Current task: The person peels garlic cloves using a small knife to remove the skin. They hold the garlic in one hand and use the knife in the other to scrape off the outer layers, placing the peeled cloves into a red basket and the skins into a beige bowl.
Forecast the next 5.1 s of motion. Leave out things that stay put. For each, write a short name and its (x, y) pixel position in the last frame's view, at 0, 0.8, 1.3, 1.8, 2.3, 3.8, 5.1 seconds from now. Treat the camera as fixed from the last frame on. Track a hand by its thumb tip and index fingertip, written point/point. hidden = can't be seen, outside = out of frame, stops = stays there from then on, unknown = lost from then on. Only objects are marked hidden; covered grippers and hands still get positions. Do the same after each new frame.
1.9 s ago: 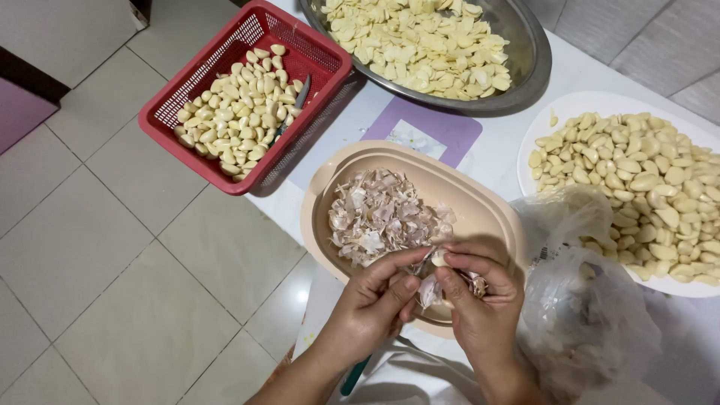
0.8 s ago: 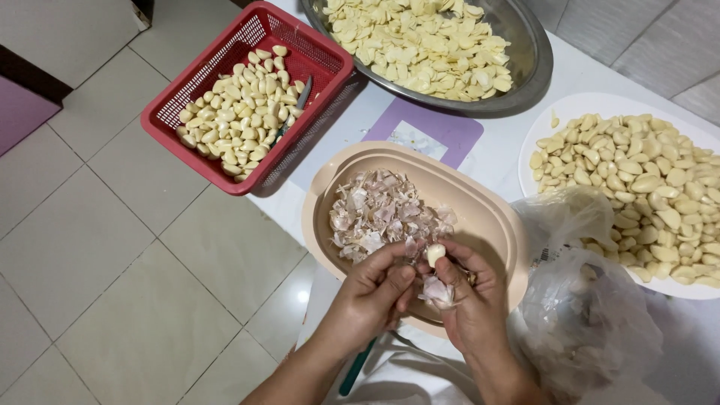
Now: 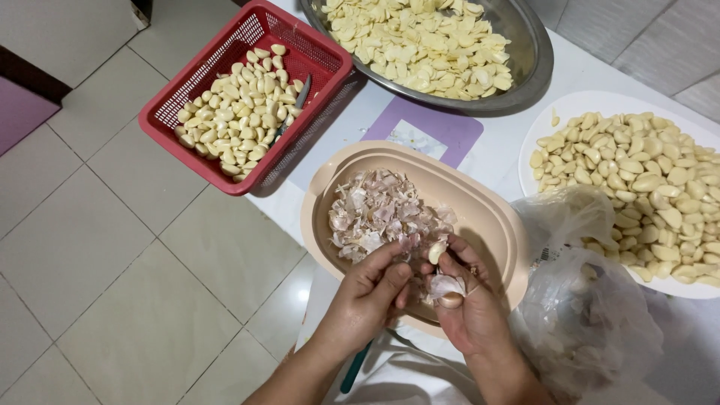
small knife with teal handle: (382, 317) (392, 290) (394, 293) (394, 289) (387, 291) (364, 284) (394, 300)
left hand: (406, 269)/(421, 242) (416, 287)/(429, 246) (411, 277)/(429, 247) (411, 286)/(428, 246) (413, 272)/(426, 240) (394, 273)/(407, 241) (415, 292)/(428, 245)
right hand: (445, 262)/(443, 235) (447, 263)/(446, 238) (440, 260)/(429, 252) (445, 263)/(436, 247) (448, 260)/(432, 244) (433, 274)/(437, 242) (430, 277)/(439, 271)

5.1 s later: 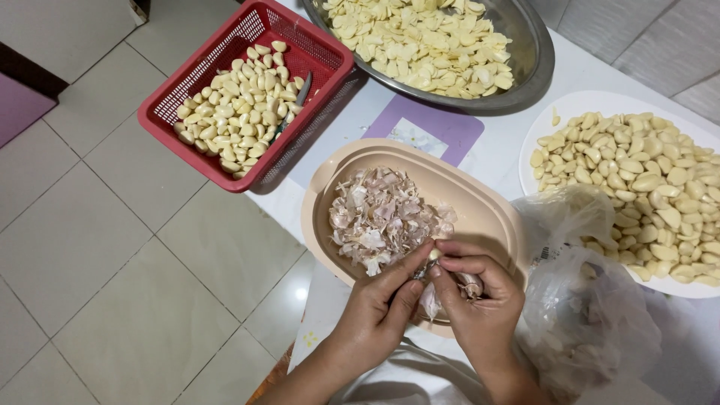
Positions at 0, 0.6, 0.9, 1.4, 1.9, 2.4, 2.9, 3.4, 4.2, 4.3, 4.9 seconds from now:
small knife with teal handle: (396, 298) (386, 320) (390, 314) (380, 317) (376, 312) (382, 304) (393, 297) (390, 316) (388, 316) (403, 285) (405, 282)
partial garlic bulb with purplish skin: (464, 289) (451, 296) (449, 294) (453, 292) (341, 128) (450, 217) (458, 245) (454, 247) (452, 269) (451, 271) (450, 275)
garlic clove: (434, 255) (439, 254) (436, 254) (441, 251) (306, 94) hidden hidden hidden hidden hidden hidden
left hand: (417, 290)/(431, 243) (409, 270)/(430, 239) (422, 287)/(433, 246) (402, 259)/(416, 226) (406, 265)/(418, 235) (409, 269)/(417, 239) (420, 282)/(443, 241) (425, 279)/(428, 241) (426, 271)/(440, 234) (423, 282)/(434, 233) (419, 281)/(434, 244)
right hand: (432, 275)/(441, 270) (441, 270)/(451, 243) (438, 271)/(447, 245) (451, 259)/(450, 238) (325, 74)/(327, 46) (466, 223)/(448, 190) (471, 263)/(453, 219) (465, 260)/(452, 218) (460, 240)/(454, 222) (459, 238)/(455, 227) (457, 242)/(448, 226)

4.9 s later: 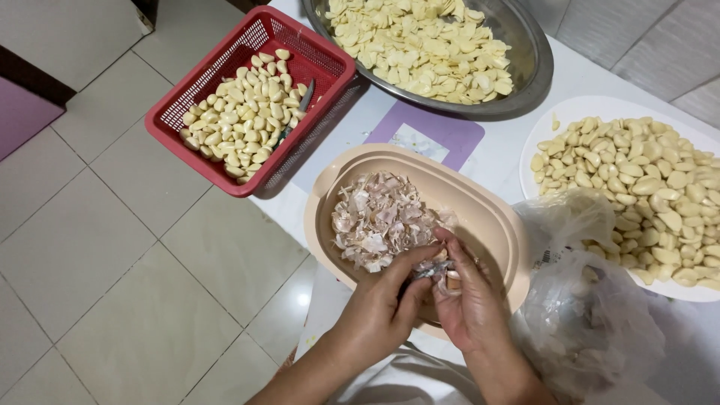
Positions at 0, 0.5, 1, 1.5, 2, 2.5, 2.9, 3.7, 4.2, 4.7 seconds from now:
small knife with teal handle: (405, 287) (402, 291) (402, 293) (385, 301) (379, 267) (408, 288) (409, 292) (382, 272) (400, 290) (397, 293)
partial garlic bulb with purplish skin: (450, 280) (454, 287) (451, 289) (451, 289) (455, 286) (458, 289) (458, 289) (456, 294) (453, 294) (473, 280)
left hand: (419, 286)/(434, 249) (425, 290)/(442, 254) (425, 288)/(441, 263) (418, 263)/(433, 244) (405, 261)/(414, 230) (430, 284)/(442, 245) (423, 277)/(443, 251) (404, 265)/(416, 231) (427, 285)/(441, 247) (427, 290)/(445, 254)
right hand: (457, 247)/(448, 231) (457, 262)/(464, 237) (453, 269)/(464, 241) (442, 268)/(447, 246) (455, 258)/(454, 236) (455, 265)/(459, 241) (454, 263)/(461, 242) (449, 264)/(452, 241) (445, 272)/(456, 239) (445, 276)/(454, 256)

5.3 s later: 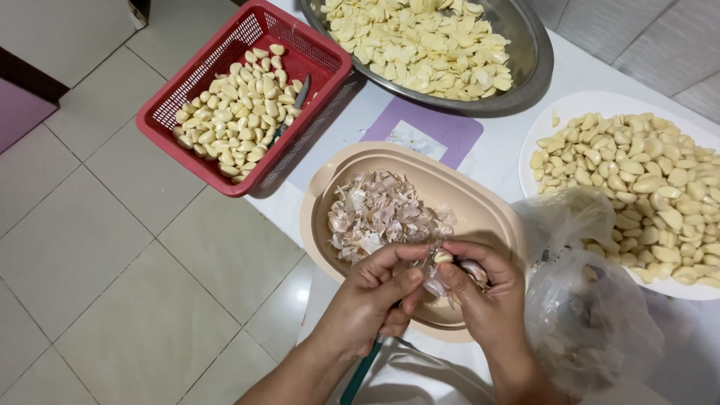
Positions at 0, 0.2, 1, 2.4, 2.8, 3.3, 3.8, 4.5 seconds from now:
small knife with teal handle: (389, 321) (394, 326) (369, 283) (405, 323) (385, 319) (382, 294) (390, 296) (364, 257)
partial garlic bulb with purplish skin: (470, 276) (470, 280) (462, 290) (472, 275) (464, 282) (454, 294) (449, 300) (466, 271)
garlic clove: (443, 256) (446, 263) (455, 255) (453, 254) (460, 243) (449, 251) (448, 256) (455, 229)
left hand: (417, 269)/(434, 254) (422, 274)/(438, 258) (406, 271)/(408, 235) (423, 279)/(439, 251) (394, 270)/(403, 237) (412, 294)/(429, 249) (409, 292)/(436, 267) (378, 252)/(391, 231)
right hand: (436, 269)/(443, 250) (430, 273)/(444, 249) (457, 267)/(464, 242) (441, 269)/(453, 246) (470, 253)/(465, 226) (461, 265)/(472, 221) (453, 265)/(448, 245) (463, 242)/(464, 211)

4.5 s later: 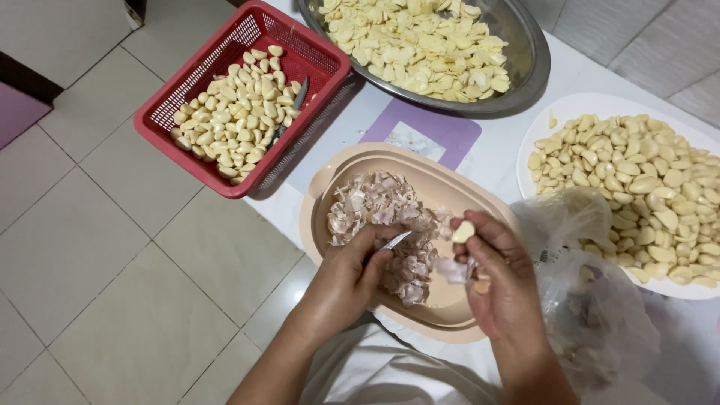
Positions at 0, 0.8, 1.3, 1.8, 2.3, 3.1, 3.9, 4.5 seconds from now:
small knife with teal handle: (371, 259) (335, 275) (405, 268) (387, 281) (404, 293) (417, 292) (414, 282) (406, 323)
partial garlic bulb with purplish skin: (472, 273) (429, 209) (450, 256) (461, 254) (467, 280) (482, 288) (470, 286) (483, 279)
left hand: (385, 254)/(398, 233) (356, 244)/(356, 214) (434, 273)/(433, 240) (420, 256)/(427, 245) (433, 259)/(436, 246) (437, 290)/(449, 258) (433, 278)/(445, 259) (431, 271)/(442, 259)
right hand: (470, 245)/(471, 214) (438, 222)/(420, 175) (439, 280)/(454, 211) (470, 272)/(467, 215) (436, 274)/(437, 269) (452, 275)/(459, 268) (445, 266)/(451, 263) (449, 267)/(458, 258)

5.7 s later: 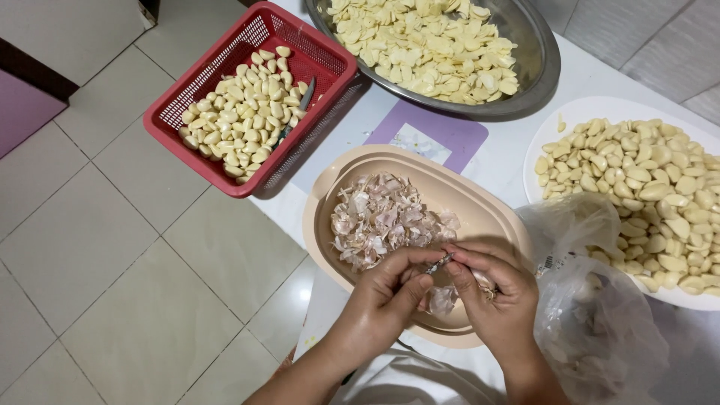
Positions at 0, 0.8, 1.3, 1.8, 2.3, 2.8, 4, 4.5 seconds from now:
small knife with teal handle: (397, 298) (403, 327) (391, 295) (400, 297) (394, 325) (381, 316) (395, 300) (393, 317)
partial garlic bulb with purplish skin: (479, 287) (467, 300) (462, 302) (466, 295) (465, 298) (467, 302) (469, 307) (461, 310)
small garlic clove: (449, 258) (467, 257) (455, 258) (448, 266) (448, 263) (461, 258) (451, 267) (446, 265)
left hand: (428, 282)/(444, 257) (418, 276)/(432, 252) (419, 287)/(424, 256) (422, 295)/(441, 262) (420, 282)/(436, 258) (404, 274)/(419, 245) (422, 296)/(440, 268) (424, 297)/(441, 264)
right hand: (446, 270)/(448, 252) (466, 263)/(468, 251) (459, 267)/(463, 247) (439, 276)/(442, 256) (447, 271)/(447, 257) (469, 267)/(470, 249) (461, 269)/(459, 253) (460, 271)/(452, 251)

